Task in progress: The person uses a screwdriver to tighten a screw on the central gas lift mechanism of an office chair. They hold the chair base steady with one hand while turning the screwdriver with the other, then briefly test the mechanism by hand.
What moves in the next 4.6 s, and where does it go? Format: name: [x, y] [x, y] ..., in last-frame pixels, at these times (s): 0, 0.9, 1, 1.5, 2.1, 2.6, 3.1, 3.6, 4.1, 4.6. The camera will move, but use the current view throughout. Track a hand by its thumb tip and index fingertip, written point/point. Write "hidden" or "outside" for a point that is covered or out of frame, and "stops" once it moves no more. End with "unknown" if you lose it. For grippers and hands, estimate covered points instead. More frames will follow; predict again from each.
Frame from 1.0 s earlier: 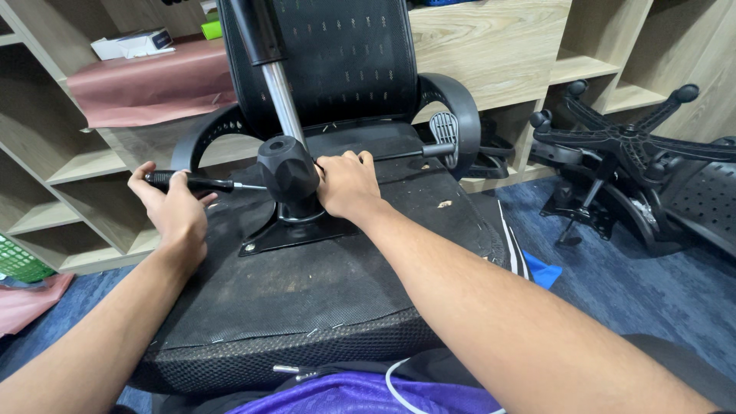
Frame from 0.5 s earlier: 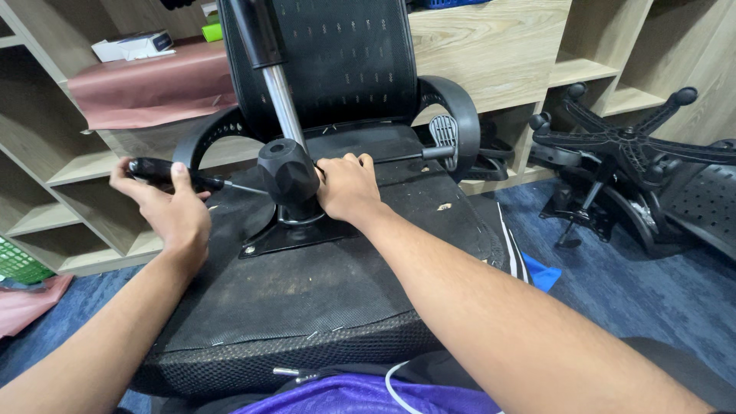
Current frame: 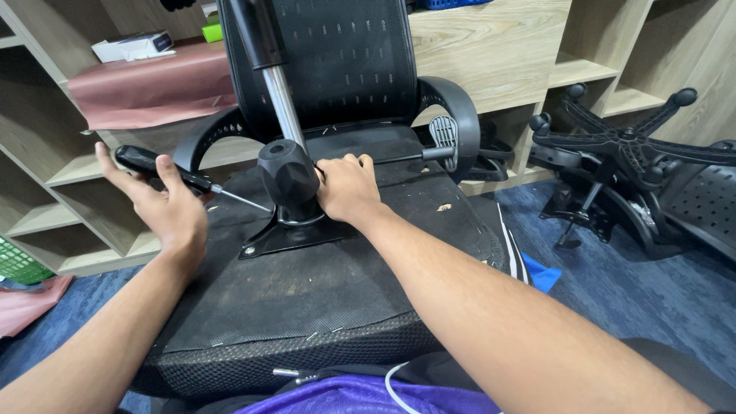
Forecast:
black-handled screwdriver: [184, 176] [193, 186] [193, 183] [193, 185] [196, 182] [194, 182] [195, 179] [194, 190] stops
left hand: [164, 163]/[96, 148] [161, 181]/[133, 165] [159, 170]/[129, 157] [160, 174]/[130, 154] [170, 177]/[128, 147] [176, 167]/[131, 152] [167, 165]/[128, 151] [160, 178]/[137, 167] [152, 176]/[136, 160] [149, 174]/[142, 164]

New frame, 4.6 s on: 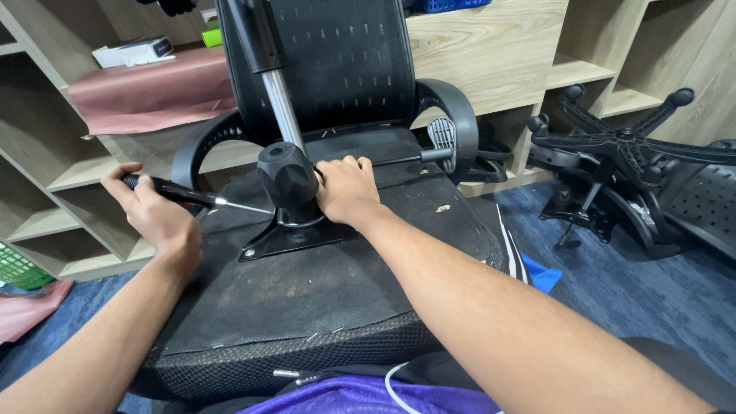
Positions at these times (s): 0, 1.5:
left hand: [145, 178]/[138, 168] [167, 167]/[135, 158]

